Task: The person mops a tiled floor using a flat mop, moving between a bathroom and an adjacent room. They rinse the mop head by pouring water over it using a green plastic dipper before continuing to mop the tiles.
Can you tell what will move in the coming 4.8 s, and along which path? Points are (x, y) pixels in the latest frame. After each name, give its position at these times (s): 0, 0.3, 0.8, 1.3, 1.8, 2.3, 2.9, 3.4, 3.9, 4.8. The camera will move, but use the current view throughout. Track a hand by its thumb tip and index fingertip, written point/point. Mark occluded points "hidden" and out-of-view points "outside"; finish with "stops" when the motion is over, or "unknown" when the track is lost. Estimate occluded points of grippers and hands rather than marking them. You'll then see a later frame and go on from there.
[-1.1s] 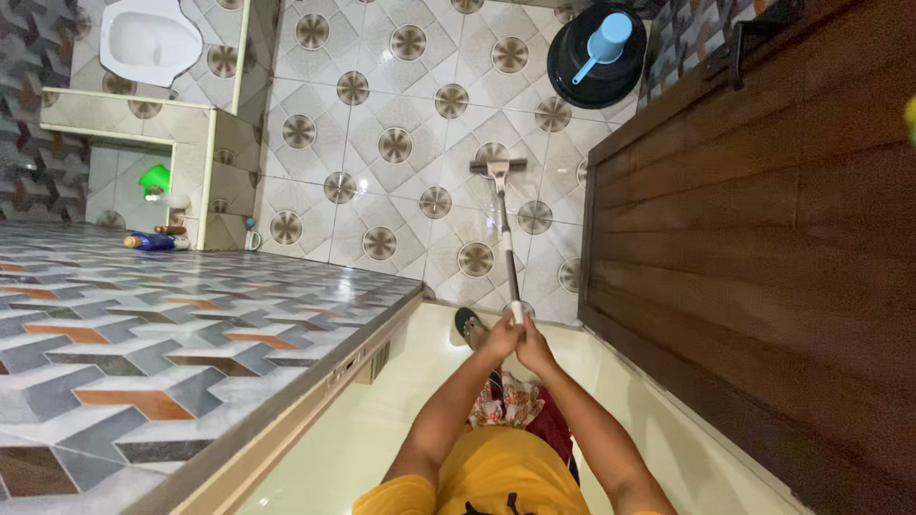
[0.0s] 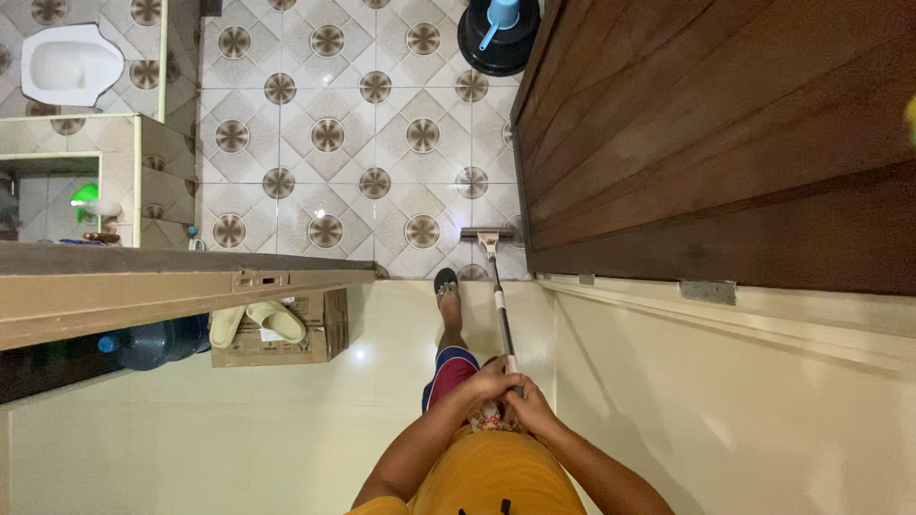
flat mop with gray and white handle: (499, 299) (496, 258) (484, 171) (476, 134) (477, 193) (470, 293) (414, 286) (368, 209) (370, 224) (366, 257)
left hand: (522, 376)/(512, 357) (521, 330)/(504, 311) (504, 243)/(489, 231) (488, 202)/(473, 195) (495, 265)/(482, 252) (495, 363)/(487, 345) (458, 349)/(444, 332) (406, 266)/(389, 258) (408, 284)/(404, 274) (416, 305)/(405, 293)
right hand: (502, 387)/(501, 376) (503, 344)/(500, 327) (486, 252)/(490, 238) (478, 224)/(489, 200) (480, 282)/(493, 262) (485, 388)/(496, 358) (447, 382)/(454, 342) (408, 287)/(410, 266) (410, 306)/(413, 278) (425, 328)/(423, 308)

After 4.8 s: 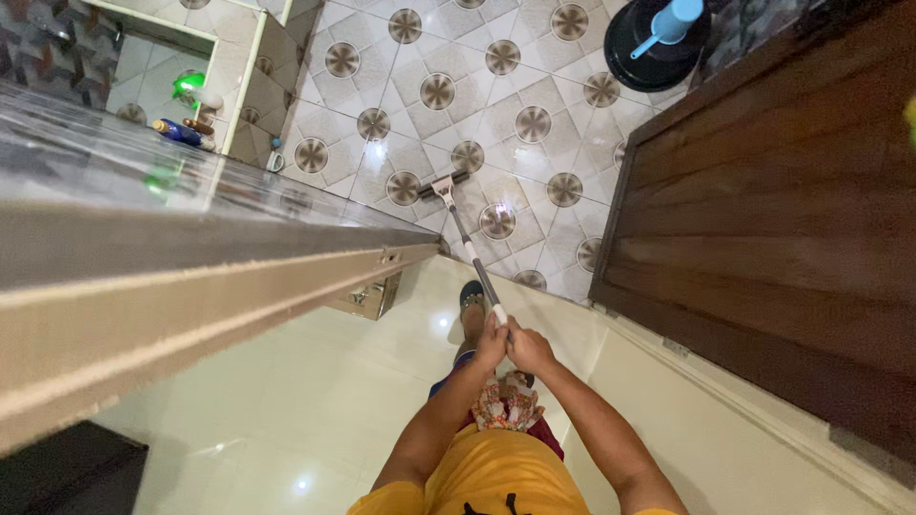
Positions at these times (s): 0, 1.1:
flat mop with gray and white handle: (471, 250) (519, 312)
left hand: (509, 317)/(497, 300) (557, 392)/(549, 375)
right hand: (508, 342)/(510, 319) (548, 407)/(556, 388)

